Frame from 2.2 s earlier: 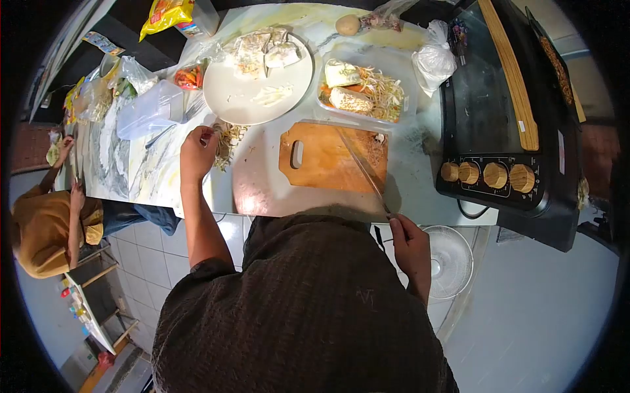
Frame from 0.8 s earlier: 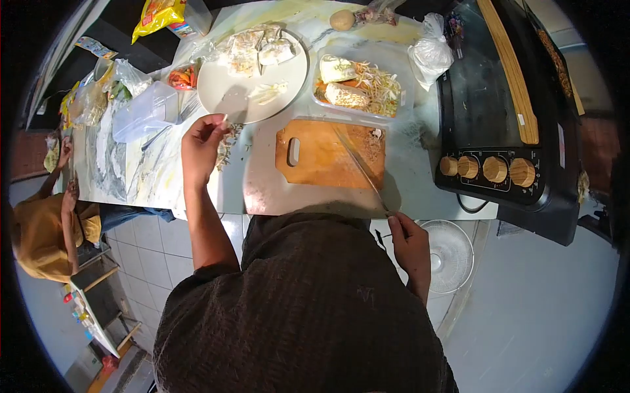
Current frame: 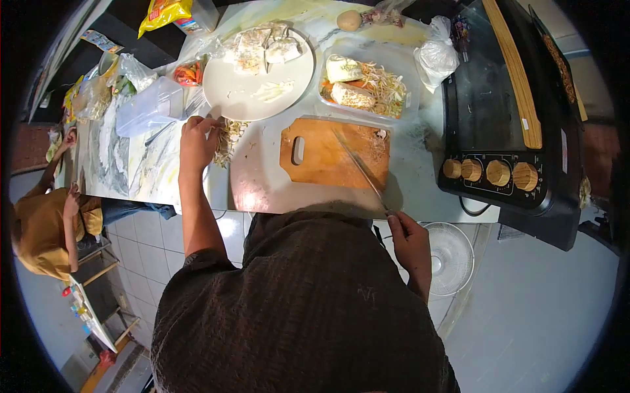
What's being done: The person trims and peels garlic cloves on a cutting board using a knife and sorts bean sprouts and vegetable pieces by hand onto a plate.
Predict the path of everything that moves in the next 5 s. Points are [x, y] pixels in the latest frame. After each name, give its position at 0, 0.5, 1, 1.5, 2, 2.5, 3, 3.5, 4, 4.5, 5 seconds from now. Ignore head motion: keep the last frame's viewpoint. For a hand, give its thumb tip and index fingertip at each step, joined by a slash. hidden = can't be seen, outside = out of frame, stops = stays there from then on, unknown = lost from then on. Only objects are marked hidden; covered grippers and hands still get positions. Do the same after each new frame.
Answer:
pale bean sprout: hidden hidden hidden hidden [218, 128] [208, 122] [229, 114] [338, 143] [340, 149] stops
left hand: [214, 130]/[215, 123] [203, 132]/[202, 129] [204, 133]/[207, 126] [208, 130]/[211, 130] [210, 133]/[211, 130] [204, 124]/[203, 122] [229, 119]/[224, 108] [338, 144]/[338, 137] [336, 152]/[334, 149] stops

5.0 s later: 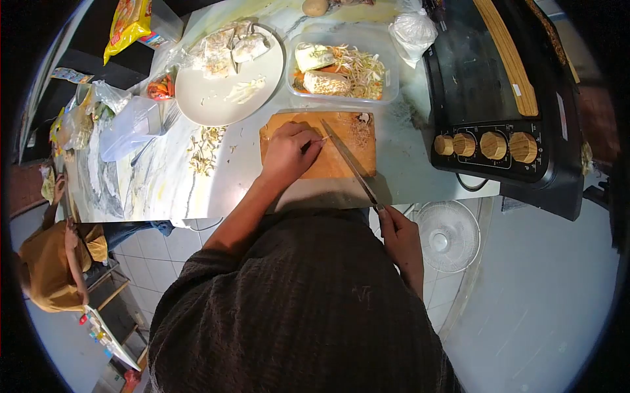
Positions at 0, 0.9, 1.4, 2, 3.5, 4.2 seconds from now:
long kitchen knife: [357, 173] [363, 173] [359, 171] [376, 168] [355, 169] [353, 168]
pale bean sprout: [323, 139] [308, 140] [289, 132] [343, 71] hidden hidden
left hand: [321, 143]/[316, 141] [305, 144]/[302, 141] [282, 138]/[281, 133] [335, 74]/[334, 68] [192, 137]/[190, 135] [191, 139]/[190, 132]
right hand: [381, 212]/[383, 210] [385, 213]/[383, 210] [381, 209]/[380, 204] [396, 212]/[397, 208] [384, 211]/[385, 203] [382, 212]/[384, 206]

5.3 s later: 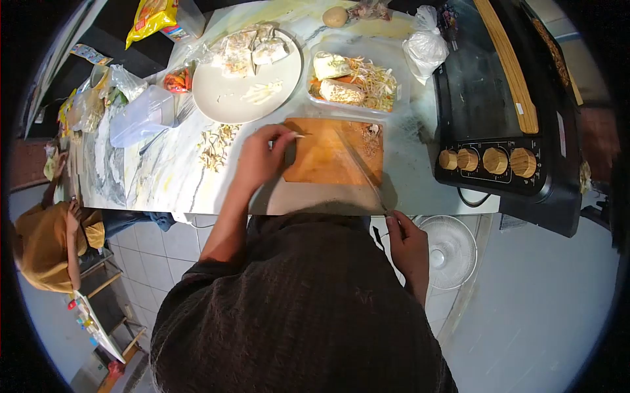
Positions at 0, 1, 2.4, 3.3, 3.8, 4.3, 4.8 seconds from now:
long kitchen knife: [366, 175] [363, 184] [386, 184] [347, 177] [348, 176] [353, 178] [376, 178]
pale bean sprout: [298, 136] [331, 143] hidden hidden hidden hidden hidden
pale bean sprout: hidden hidden hidden hidden [200, 137] [195, 138] [338, 140]
left hand: [289, 137]/[287, 133] [328, 145]/[323, 140] [369, 76]/[366, 64] [209, 145]/[204, 145] [198, 136]/[201, 138] [194, 139]/[195, 134] [336, 141]/[332, 139]
right hand: [390, 219]/[390, 213] [385, 223]/[385, 219] [405, 228]/[404, 225] [382, 213]/[377, 206] [382, 213]/[378, 208] [385, 217]/[379, 211] [395, 220]/[389, 219]

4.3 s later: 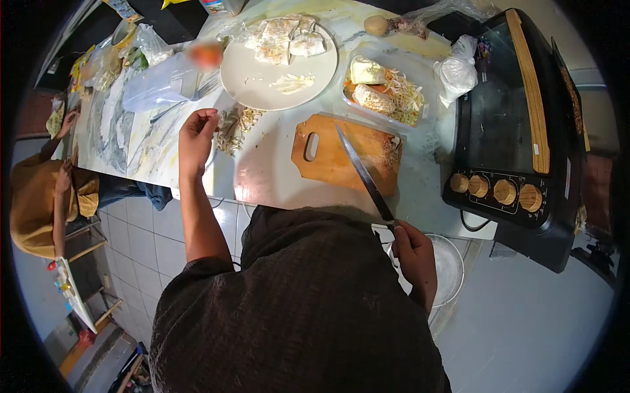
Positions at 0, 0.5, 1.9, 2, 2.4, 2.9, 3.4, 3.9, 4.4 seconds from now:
long kitchen knife: [370, 185] [391, 189] [392, 196] [394, 195] [394, 196] [379, 177] [376, 168] stops
pale bean sprout: [216, 115] [362, 146] [365, 146] [376, 128] hidden hidden hidden hidden hidden
left hand: [215, 116]/[216, 112] [361, 146]/[357, 144] [357, 148]/[352, 145] [374, 130]/[367, 124] [337, 61]/[327, 51] [226, 134]/[221, 128] [236, 128]/[231, 126] [227, 124]/[224, 121] [218, 123]/[216, 120]
right hand: [396, 228]/[390, 221] [403, 232]/[396, 230] [403, 237]/[401, 233] [404, 239]/[402, 234] [404, 238]/[401, 234] [394, 222]/[395, 215] [396, 216]/[397, 209] stops

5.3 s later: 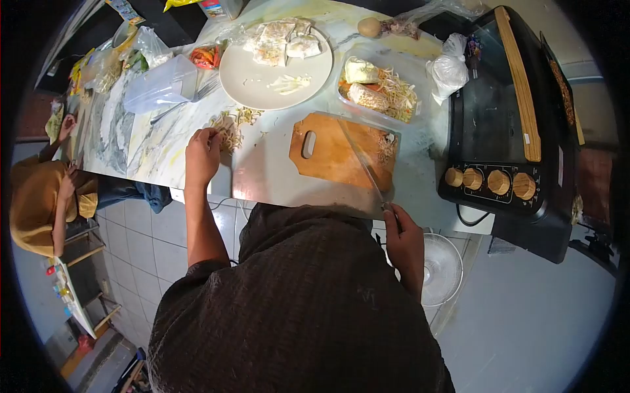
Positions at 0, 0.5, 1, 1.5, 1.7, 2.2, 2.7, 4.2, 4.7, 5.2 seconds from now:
long kitchen knife: [368, 169] [372, 172] [379, 175] [380, 184] [379, 184] [380, 189] [385, 189] [378, 170] [383, 172] [386, 180]
pale bean sprout: hidden [215, 120] [346, 143] [359, 147] [359, 147] [358, 149] hidden hidden hidden hidden
pale bean sprout: hidden hidden hidden hidden hidden hidden hidden hidden [328, 119] [360, 149]
left hand: [219, 134]/[216, 133] [214, 122]/[216, 119] [341, 141]/[340, 137] [357, 148]/[355, 144] [356, 149]/[355, 145] [355, 148]/[354, 145] [397, 82]/[388, 67] [203, 133]/[202, 134] [324, 123]/[323, 122] [358, 151]/[359, 140]
right hand: [388, 212]/[388, 206] [390, 213]/[391, 207] [397, 218]/[397, 214] [397, 223]/[396, 218] [396, 224]/[394, 219] [392, 226]/[394, 218] [396, 231]/[397, 223] [398, 214]/[398, 204] [400, 220]/[399, 210] [399, 224]/[399, 216]

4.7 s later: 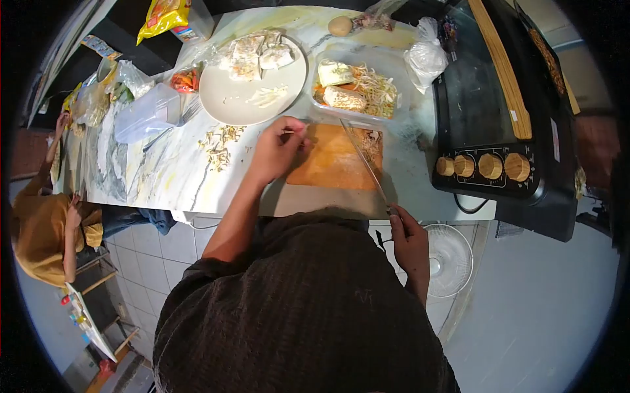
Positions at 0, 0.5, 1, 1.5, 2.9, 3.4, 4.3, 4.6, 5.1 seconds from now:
long kitchen knife: [369, 171] [374, 179] [368, 182] [369, 185] [359, 172] [361, 174] [360, 174] [361, 173] [367, 179]
pale bean sprout: [306, 127] [343, 152] [344, 153] [345, 152] hidden hidden hidden hidden hidden
pale bean sprout: hidden hidden hidden hidden hidden hidden [208, 141] [215, 140] [340, 154]
left hand: [303, 131]/[302, 129] [341, 153]/[341, 143] [340, 153]/[337, 143] [340, 153]/[337, 144] [223, 136]/[218, 134] [207, 135]/[205, 131] [203, 139]/[207, 139] [212, 137]/[214, 137] [338, 156]/[332, 154]

